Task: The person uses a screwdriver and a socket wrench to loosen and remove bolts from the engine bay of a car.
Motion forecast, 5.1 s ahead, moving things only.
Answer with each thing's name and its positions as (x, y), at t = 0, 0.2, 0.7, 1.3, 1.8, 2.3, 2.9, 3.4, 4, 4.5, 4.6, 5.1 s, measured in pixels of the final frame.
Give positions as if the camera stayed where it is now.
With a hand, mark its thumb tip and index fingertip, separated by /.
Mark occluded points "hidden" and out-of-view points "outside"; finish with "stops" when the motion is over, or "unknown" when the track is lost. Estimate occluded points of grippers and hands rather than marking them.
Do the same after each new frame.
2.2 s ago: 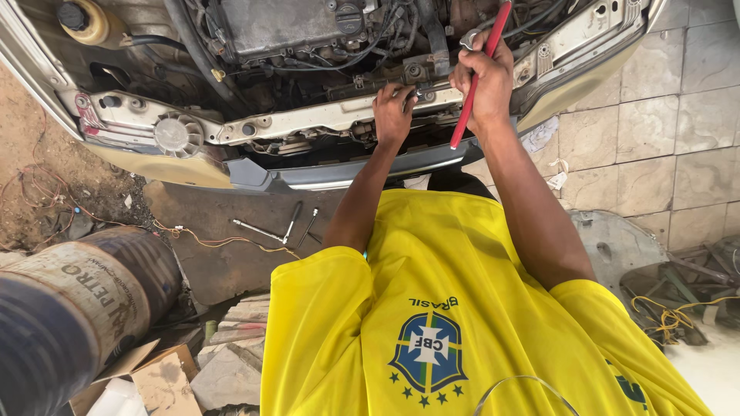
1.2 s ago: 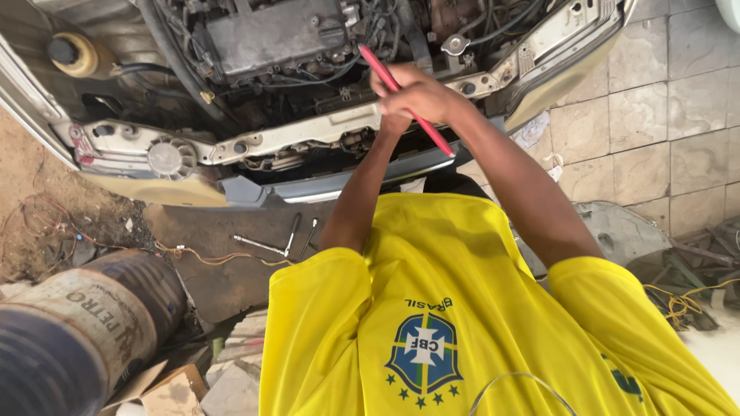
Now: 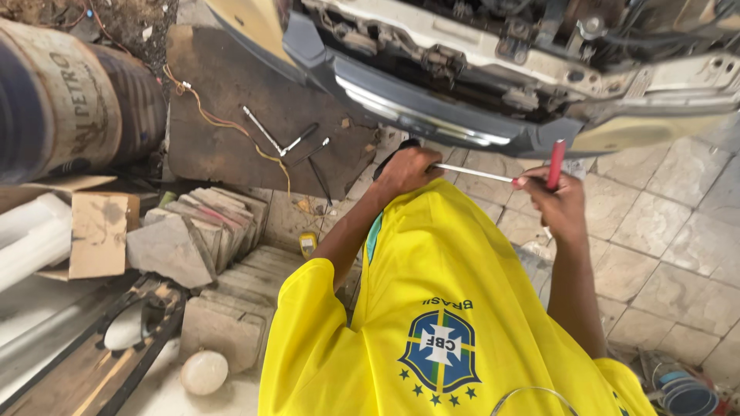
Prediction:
red T-handle socket wrench: (526, 180) (532, 199) (508, 199) (435, 66) (369, 13) outside outside outside outside outside outside outside
left hand: (442, 173)/(435, 166) (425, 185)/(423, 176) (402, 205)/(402, 192) (322, 67)/(318, 41) (337, 14)/outside (339, 10)/(341, 3) (353, 14)/(355, 4) outside/(351, 15) outside/(340, 8) outside/(342, 3) outside outside/(335, 5)
right hand: (522, 180)/(522, 177) (529, 197)/(529, 196) (508, 198)/(506, 197) (422, 70)/(430, 62) outside outside outside outside outside outside outside outside

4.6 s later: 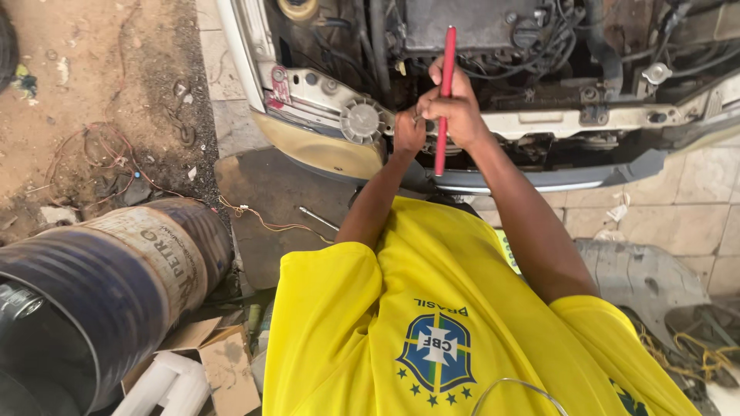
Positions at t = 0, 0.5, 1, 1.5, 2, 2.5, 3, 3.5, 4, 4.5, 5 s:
red T-handle socket wrench: (444, 102) (450, 97) (533, 134) (557, 179) (545, 176) (453, 99) (380, 70) (388, 28) (415, 87) (397, 73) (390, 82)
round grey ribbed cover: (363, 119) (363, 119) (360, 119) (435, 44) hidden hidden hidden hidden hidden hidden hidden
left hand: (422, 112)/(426, 109) (425, 101)/(422, 115) (398, 143)/(371, 88) (438, 75)/(422, 20) (351, 88)/(347, 79) (392, 104)/(384, 86) (390, 100)/(389, 95) (395, 94)/(387, 88) (395, 103)/(389, 94) (389, 102)/(392, 91) (395, 105)/(391, 96)
right hand: (432, 112)/(438, 82) (439, 97)/(444, 85) (542, 120)/(537, 122) (551, 174)/(549, 174) (537, 169)/(534, 169) (437, 99)/(438, 101) (368, 82)/(386, 66) (426, 51)/(461, 28) (398, 65)/(400, 2) (368, 73)/(374, 33) (406, 88)/(377, 80)

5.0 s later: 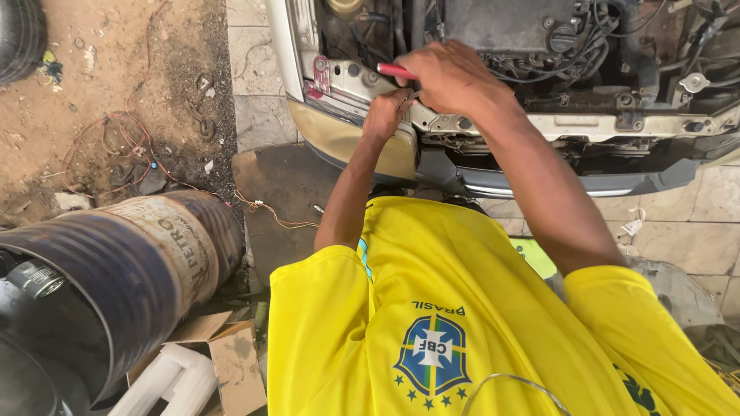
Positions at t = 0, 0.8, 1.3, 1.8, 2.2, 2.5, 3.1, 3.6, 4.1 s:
red T-handle socket wrench: (410, 76) (360, 15) (326, 17) (325, 12) (302, 11) (289, 29) (329, 46) (497, 75) (487, 132)
left hand: (413, 101)/(409, 91) (339, 61)/(338, 47) (326, 59)/(322, 47) (324, 62)/(321, 52) (328, 63)/(325, 54) (340, 55)/(335, 51) (341, 46)/(339, 47) (491, 150)/(498, 112) (543, 254)/(559, 219)
right hand: (429, 82)/(400, 73) (361, 35)/(368, 7) (323, 32)/outside (318, 20)/outside (316, 35)/(308, 0) (310, 49)/(309, 35) (335, 32)/(342, 24) (503, 74)/(494, 70) (462, 98)/(473, 122)

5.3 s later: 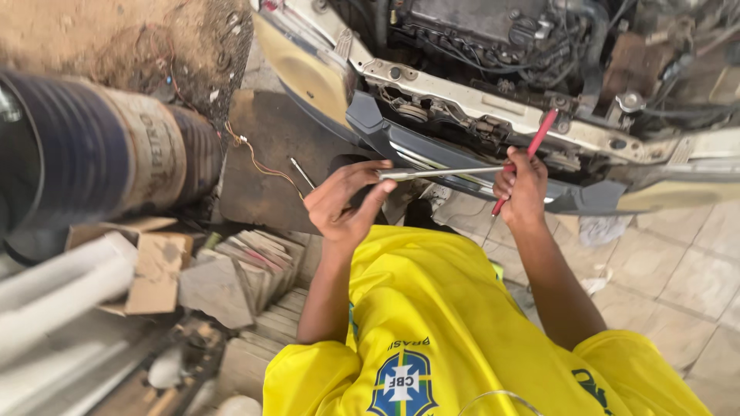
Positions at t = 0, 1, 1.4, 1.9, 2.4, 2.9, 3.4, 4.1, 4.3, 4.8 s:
red T-handle socket wrench: (499, 169) (637, 257) (655, 269) (624, 263) (566, 180) (548, 200) (539, 169) (449, 177) (447, 179) (411, 137)
left hand: (392, 178)/(377, 174) (429, 217)/(426, 220) (497, 258)/(495, 256) (549, 234)/(537, 220) outside outside (665, 131)/(646, 120) (466, 229)/(461, 230) (462, 216)/(457, 216) (428, 216)/(420, 217)

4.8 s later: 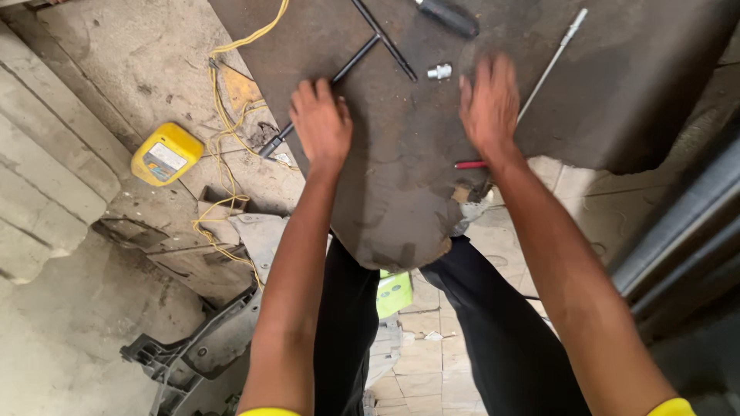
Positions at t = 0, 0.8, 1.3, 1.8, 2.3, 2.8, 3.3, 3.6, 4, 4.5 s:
chrome ratchet wrench with black grip and extension bar: (439, 12) (431, 123) outside hidden hidden hidden hidden hidden hidden hidden
left hand: (342, 101)/(326, 83) (397, 122)/(366, 67) outside unknown
right hand: (463, 84)/(477, 63) (472, 187)/(491, 186) outside unknown

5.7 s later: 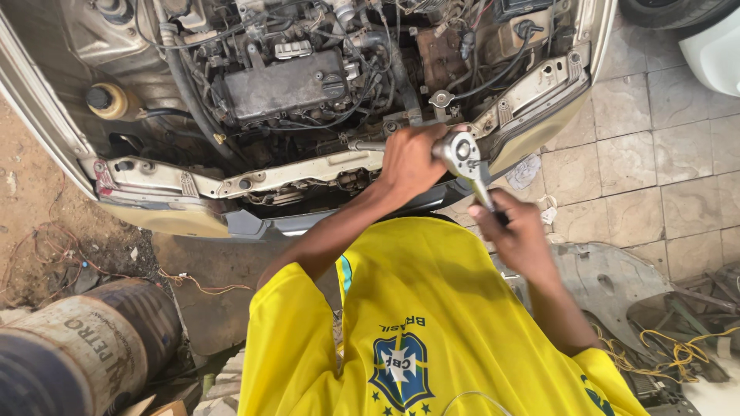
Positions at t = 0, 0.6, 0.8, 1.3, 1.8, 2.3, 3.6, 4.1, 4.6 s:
chrome ratchet wrench with black grip and extension bar: (466, 159) (477, 204) (472, 199) (446, 148) (467, 184) (445, 149) (475, 198) (514, 171) (504, 203)
left hand: (443, 151)/(445, 143) (453, 222)/(454, 212) (449, 210)/(452, 207) (462, 123)/(452, 134) (463, 207)/(452, 197) (455, 149)/(453, 140) (437, 198)/(443, 191) (423, 177)/(412, 164) (438, 167)/(413, 189)
right hand: (474, 211)/(482, 216) (478, 147)/(515, 111) (484, 139)/(498, 134) (445, 234)/(447, 202) (507, 139)/(493, 136) (454, 216)/(461, 185) (476, 204)/(481, 184) (500, 194)/(506, 173) (500, 226)/(499, 205)

